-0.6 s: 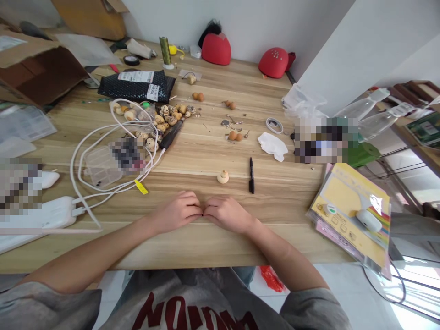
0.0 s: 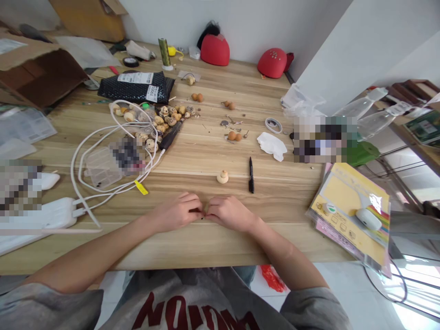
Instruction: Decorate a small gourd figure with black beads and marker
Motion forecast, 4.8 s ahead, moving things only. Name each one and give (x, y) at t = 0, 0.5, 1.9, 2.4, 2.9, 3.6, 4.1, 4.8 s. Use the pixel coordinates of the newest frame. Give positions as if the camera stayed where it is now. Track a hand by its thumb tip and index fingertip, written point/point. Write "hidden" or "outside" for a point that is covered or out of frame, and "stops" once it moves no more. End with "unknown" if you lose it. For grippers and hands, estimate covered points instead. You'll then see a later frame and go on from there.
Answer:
left hand: (202, 216)/(200, 218) (201, 211)/(201, 212) (202, 223)/(203, 222) (203, 216)/(202, 220) (201, 210)/(200, 215) (204, 216)/(208, 216) (204, 214)/(209, 211) (204, 214)/(211, 209)
right hand: (206, 215)/(210, 217) (209, 213)/(210, 216) (221, 211)/(227, 217) unknown

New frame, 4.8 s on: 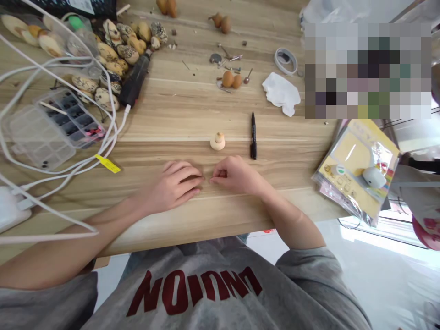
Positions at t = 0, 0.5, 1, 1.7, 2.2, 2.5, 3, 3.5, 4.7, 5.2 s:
left hand: (197, 191)/(204, 183) (195, 187)/(200, 182) (195, 184)/(198, 183) (195, 182)/(197, 181) (189, 180)/(192, 181) (185, 176)/(192, 176) (196, 186)/(198, 185) (195, 181)/(196, 182) (198, 184)/(199, 183) (205, 188)/(206, 187)
right hand: (213, 181)/(217, 185) (217, 180)/(213, 184) (212, 181)/(210, 185) (206, 183)/(204, 188) (217, 181)/(217, 186) (217, 181)/(214, 186) (213, 182)/(209, 188) (213, 183)/(205, 187) (208, 178)/(206, 183) (215, 176)/(208, 182)

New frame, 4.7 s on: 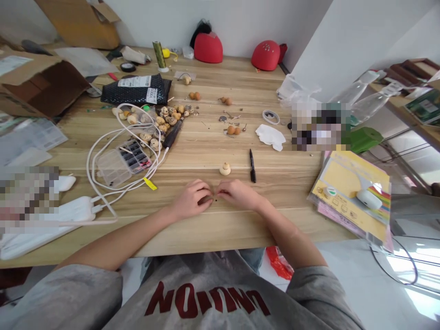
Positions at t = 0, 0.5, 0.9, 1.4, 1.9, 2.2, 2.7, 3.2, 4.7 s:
left hand: (212, 198)/(213, 198) (217, 201)/(218, 202) (220, 196)/(218, 198) (218, 196)/(217, 197) (217, 195)/(217, 196) (218, 195)/(217, 196) (218, 194)/(217, 194) (219, 193)/(221, 190) (214, 185)/(216, 187)
right hand: (220, 195)/(217, 198) (225, 193)/(220, 198) (226, 191)/(222, 197) (225, 187)/(221, 192) (223, 188)/(221, 191) (224, 187)/(222, 191) (224, 187)/(222, 191) (220, 188)/(219, 192) (221, 184)/(217, 187)

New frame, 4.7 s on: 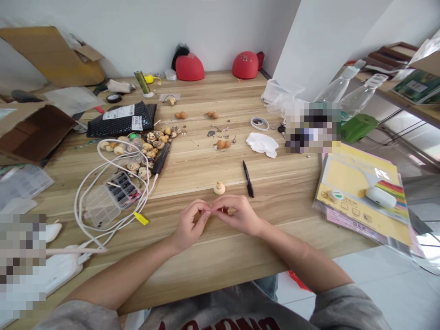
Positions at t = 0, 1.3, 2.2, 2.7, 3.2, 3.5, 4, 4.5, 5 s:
left hand: (208, 212)/(210, 214) (217, 219)/(218, 220) (219, 219)/(223, 220) (217, 217)/(218, 219) (197, 198)/(196, 199) (126, 174)/(121, 175) (117, 184)/(117, 182) (133, 191)/(132, 190) (132, 193)/(134, 193)
right hand: (214, 211)/(210, 216) (234, 215)/(231, 219) (249, 188)/(247, 190) (242, 206)/(241, 211) unknown

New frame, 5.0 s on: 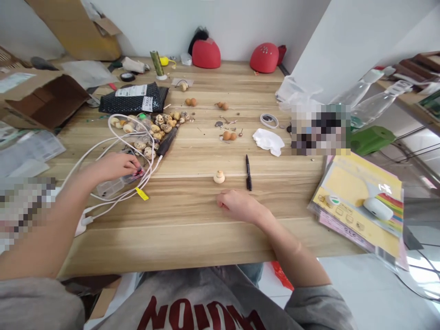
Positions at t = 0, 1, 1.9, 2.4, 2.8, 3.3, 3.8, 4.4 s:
right hand: (228, 205)/(224, 210) (227, 205)/(224, 209) (228, 205)/(224, 210) (227, 204)/(224, 210) (227, 205)/(224, 210) (228, 202)/(222, 205) (225, 198)/(221, 201) (224, 198)/(218, 202)

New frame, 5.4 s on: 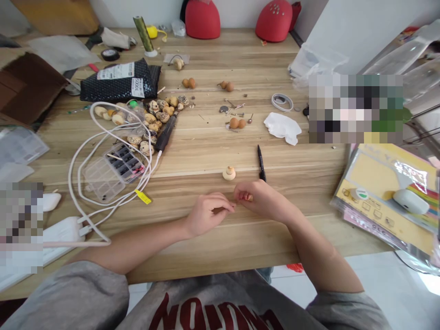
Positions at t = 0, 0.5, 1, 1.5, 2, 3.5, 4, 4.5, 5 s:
right hand: (242, 200)/(239, 205) (245, 198)/(239, 203) (243, 198)/(239, 203) (244, 198)/(241, 203) (245, 199)/(241, 204) (245, 202)/(242, 207) (246, 201)/(244, 207) (244, 204)/(245, 213) (236, 205)/(240, 213)

